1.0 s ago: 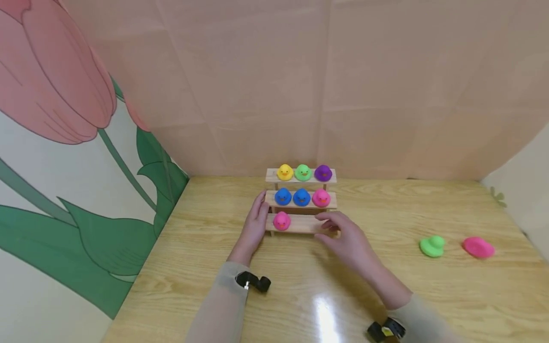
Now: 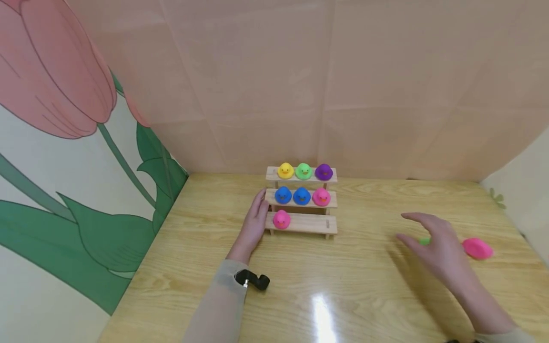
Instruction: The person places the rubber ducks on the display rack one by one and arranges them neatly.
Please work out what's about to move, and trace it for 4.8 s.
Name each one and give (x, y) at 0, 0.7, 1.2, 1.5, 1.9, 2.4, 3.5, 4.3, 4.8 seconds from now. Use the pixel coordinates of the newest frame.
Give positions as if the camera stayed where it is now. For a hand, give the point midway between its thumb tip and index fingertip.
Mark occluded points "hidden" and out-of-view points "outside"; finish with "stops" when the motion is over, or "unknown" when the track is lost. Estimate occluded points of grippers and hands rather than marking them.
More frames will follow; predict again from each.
green rubber duck: (425, 243) (425, 243) (425, 243) (425, 243) (431, 248) (421, 244) (383, 234) (351, 232) (335, 227)
right hand: (411, 226) (429, 236) (432, 243) (434, 245) (433, 246) (422, 243) (382, 233) (348, 233) (340, 225)

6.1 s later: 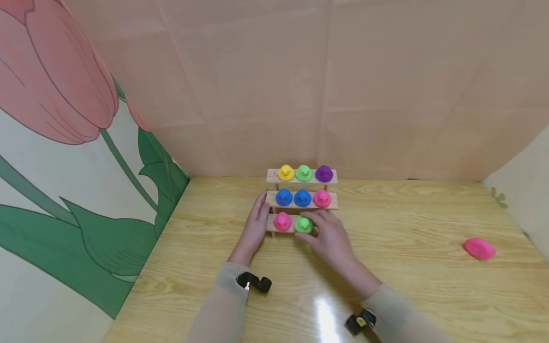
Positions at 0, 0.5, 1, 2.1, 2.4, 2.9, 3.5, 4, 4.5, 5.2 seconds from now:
right hand: (308, 225) (309, 225) (313, 227) (310, 225) (312, 226) (332, 226) (386, 220) (439, 218) (475, 218) (480, 230)

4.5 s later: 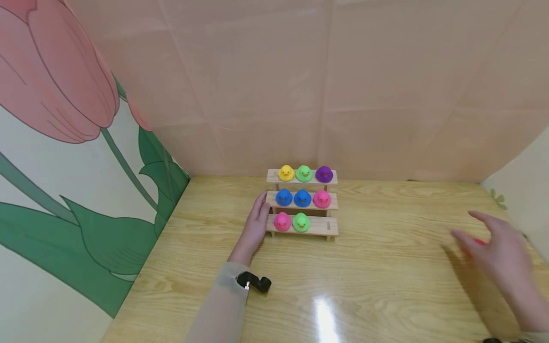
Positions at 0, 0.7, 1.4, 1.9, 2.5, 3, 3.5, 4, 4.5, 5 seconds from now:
pink rubber duck: (477, 246) (477, 246) (478, 249) (473, 246) (431, 228) (397, 222) (379, 221) (366, 222) (351, 229) (331, 229)
right hand: (474, 219) (480, 231) (479, 238) (473, 237) (432, 225) (399, 219) (382, 218) (369, 220) (357, 229) (341, 230)

